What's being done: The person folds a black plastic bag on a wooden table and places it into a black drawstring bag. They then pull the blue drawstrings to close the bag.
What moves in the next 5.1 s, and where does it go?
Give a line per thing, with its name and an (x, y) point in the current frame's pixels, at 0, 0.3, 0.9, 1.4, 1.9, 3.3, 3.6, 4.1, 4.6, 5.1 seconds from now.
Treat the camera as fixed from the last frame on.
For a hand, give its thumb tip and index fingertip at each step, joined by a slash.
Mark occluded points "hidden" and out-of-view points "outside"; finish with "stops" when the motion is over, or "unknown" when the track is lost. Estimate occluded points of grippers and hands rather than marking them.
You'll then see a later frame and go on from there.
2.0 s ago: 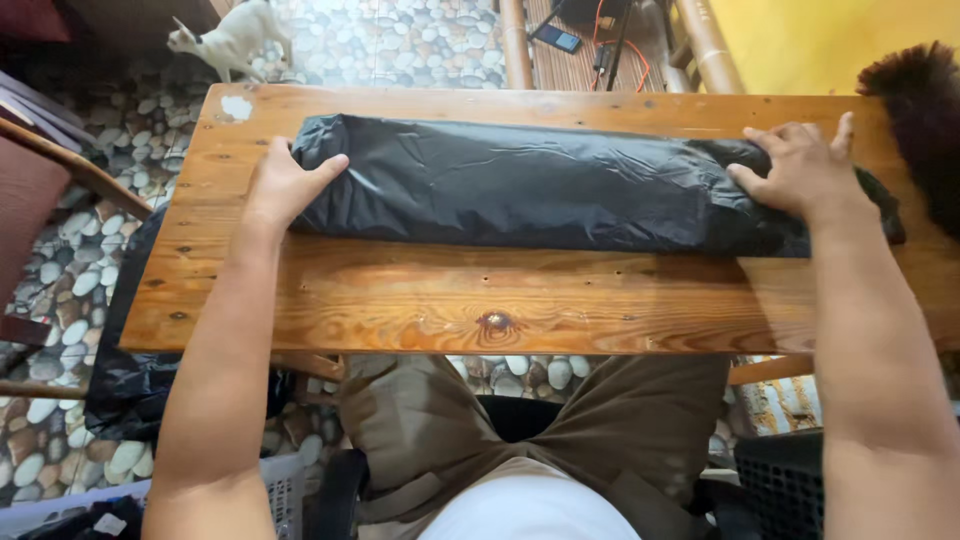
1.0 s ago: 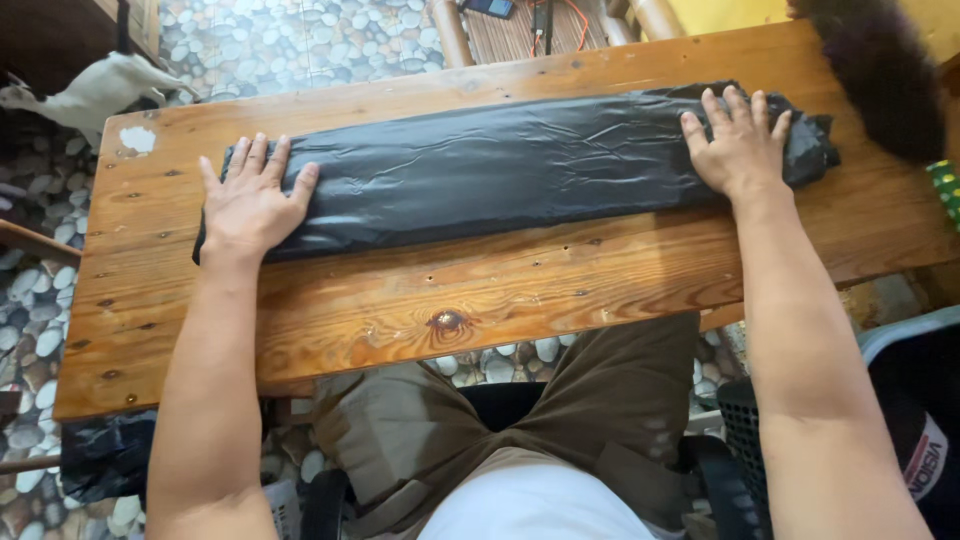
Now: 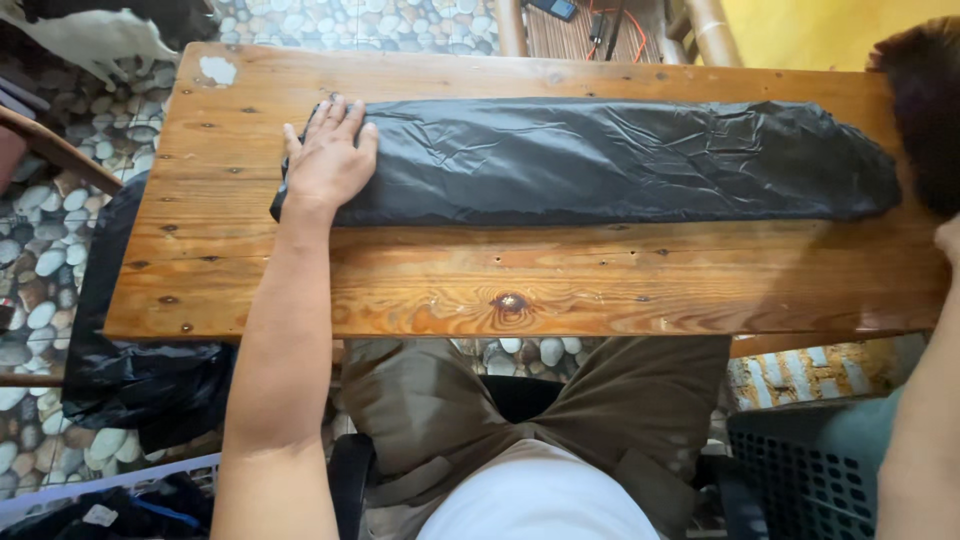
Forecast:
feather duster with green dotted handle: (927, 112) (800, 71) (844, 196) (507, 225) (385, 217) (408, 238) (711, 136) (933, 129) outside outside
left hand: (373, 125)/(361, 102) (375, 125)/(360, 102) (374, 124)/(359, 99) (280, 74)/(305, 75) (267, 68)/(317, 79) (296, 83)/(337, 98) (336, 91)/(337, 103) (353, 103)/(348, 106) (467, 124)/(444, 87) (514, 150)/(504, 112)

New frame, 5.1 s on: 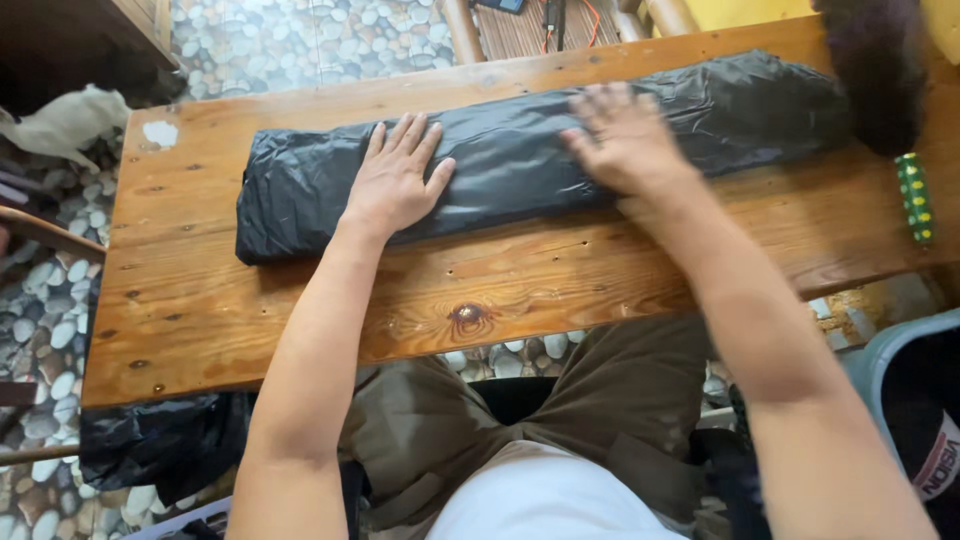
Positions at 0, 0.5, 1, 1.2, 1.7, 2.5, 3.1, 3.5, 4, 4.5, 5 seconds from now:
folded black plastic bag: (540, 156) (552, 155) (561, 153) (562, 153) (569, 151) (540, 156) (538, 158) (527, 161) (518, 161) (528, 160) (532, 159)
left hand: (452, 163)/(439, 126) (370, 160)/(351, 128) (330, 162)/(316, 136) (328, 162)/(316, 135) (330, 163)/(315, 134) (328, 162)/(314, 133) (324, 165)/(313, 135) (278, 147)/(260, 120) (262, 215)/(244, 251) (282, 208)/(278, 222) (259, 202)/(250, 222)
right hand: (565, 132)/(571, 94) (724, 108)/(748, 81) (727, 106)/(749, 84) (742, 105)/(748, 83) (752, 83)/(767, 61) (647, 71)/(675, 50) (329, 174)/(327, 137) (330, 178)/(329, 142) stops

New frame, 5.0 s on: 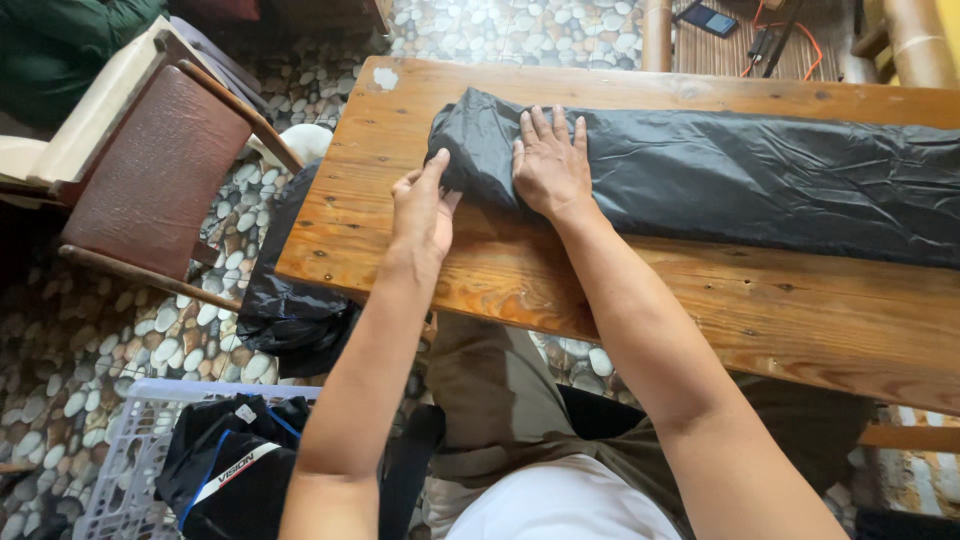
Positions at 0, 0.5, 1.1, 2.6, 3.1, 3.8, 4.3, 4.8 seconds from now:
folded black plastic bag: (717, 179) (724, 179) (723, 179) (749, 183) (756, 185) (763, 183) (776, 185) (774, 186)
left hand: (450, 150)/(434, 167) (501, 146)/(454, 147) (511, 168)/(466, 146) (512, 203)/(519, 143) (523, 194)/(543, 158) (562, 130)/(559, 102) (588, 158)/(572, 116) (578, 179)/(585, 119)
right hand: (514, 145)/(523, 116) (515, 143)/(526, 117) (513, 147)/(524, 119) (591, 81)/(560, 100) (541, 113)/(576, 86) (563, 128)/(573, 88) (614, 89)/(603, 73) (526, 116)/(551, 95)

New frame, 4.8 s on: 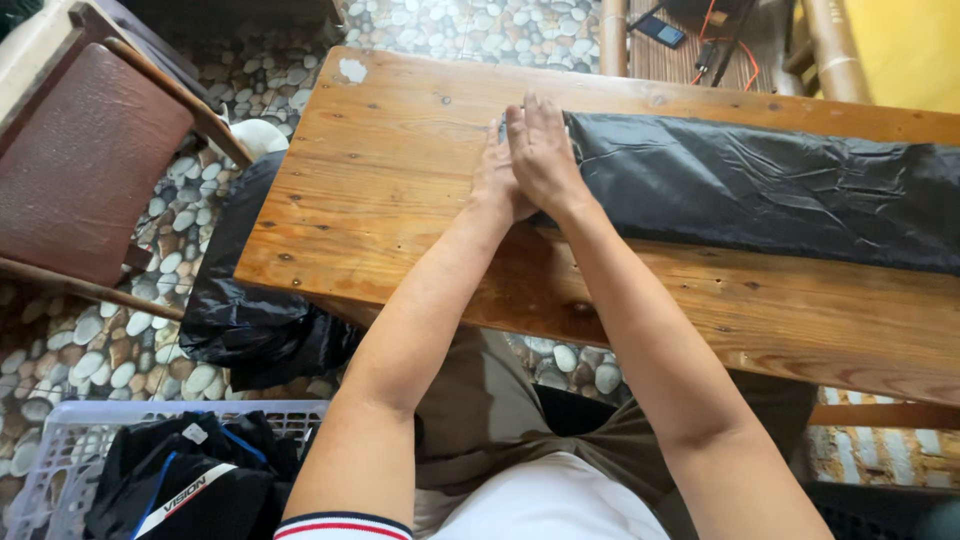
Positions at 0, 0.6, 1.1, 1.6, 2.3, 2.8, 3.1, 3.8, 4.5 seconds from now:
folded black plastic bag: (742, 186) (758, 185) (766, 187) (760, 185) (786, 183) (786, 185) (791, 182) (810, 184) (807, 183)
left hand: (556, 176)/(562, 116) (551, 187)/(556, 121) (524, 116)/(515, 96) (530, 153)/(497, 149) (591, 148)/(546, 117) (567, 155)/(540, 120) (571, 162)/(547, 117) (625, 199)/(631, 128) (623, 217)/(638, 153)
right hand: (510, 110)/(531, 90) (534, 132)/(538, 103) (528, 122)/(537, 100) (533, 127)/(547, 94) (591, 113)/(595, 78) (587, 113)/(605, 76) (616, 132)/(621, 93) (657, 147)/(647, 125) (679, 145)/(680, 99)

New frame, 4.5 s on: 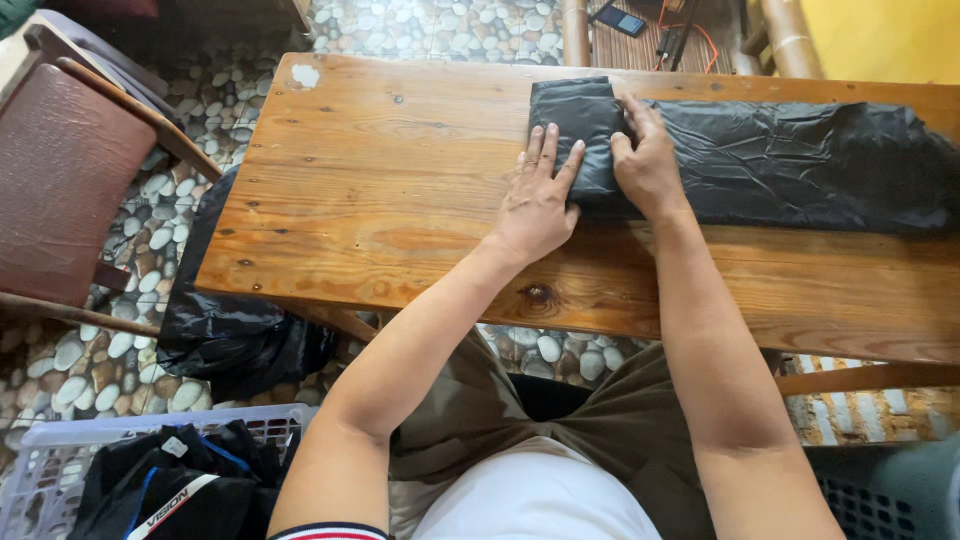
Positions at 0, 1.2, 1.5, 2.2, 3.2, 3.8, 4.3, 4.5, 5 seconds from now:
folded black plastic bag: (738, 162) (724, 163) (721, 170) (712, 169) (693, 173) (696, 170) (710, 167) (706, 161) (707, 157)
left hand: (574, 207)/(582, 143) (611, 130)/(600, 109) (587, 141)/(574, 115) (577, 148)/(576, 108) (577, 148)/(575, 105) (586, 149)/(575, 137) (604, 204)/(572, 155) (584, 225)/(571, 157) (564, 216)/(571, 147)
right hand: (619, 134)/(616, 90) (608, 146)/(607, 104) (601, 144)/(598, 101) (612, 160)/(620, 126) (767, 116)/(777, 97) (875, 231)/(849, 231) (824, 193)/(816, 193) (793, 176)/(796, 179) (754, 168)/(787, 181)

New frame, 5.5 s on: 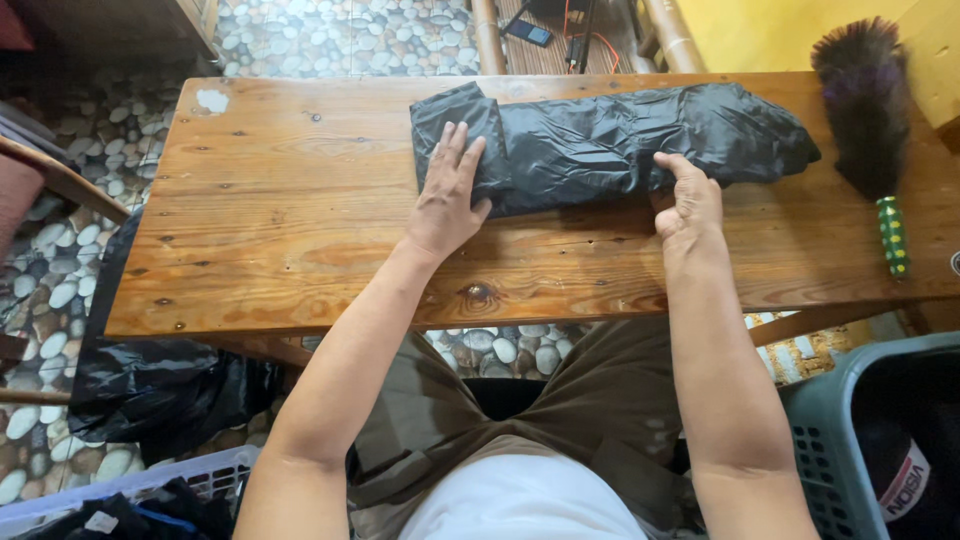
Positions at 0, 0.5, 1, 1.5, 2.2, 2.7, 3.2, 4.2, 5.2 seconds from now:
folded black plastic bag: (607, 147) (614, 142) (610, 139) (522, 135) (530, 147) (530, 145) (527, 145) (524, 148) (528, 156)
left hand: (487, 204)/(480, 141) (478, 205)/(467, 131) (475, 195)/(459, 128) (465, 179)/(439, 120) (459, 173)/(431, 118) (460, 173)/(433, 119) (480, 199)/(457, 126) (500, 206)/(474, 136) (513, 144)/(499, 116)
right hand: (658, 154)/(691, 170) (649, 146)/(698, 159) (640, 144)/(681, 131) (573, 204)/(580, 147) (493, 163)/(481, 126) (479, 181)/(475, 133) (482, 189)/(476, 155) (507, 149)/(512, 101) (527, 128)/(522, 114)

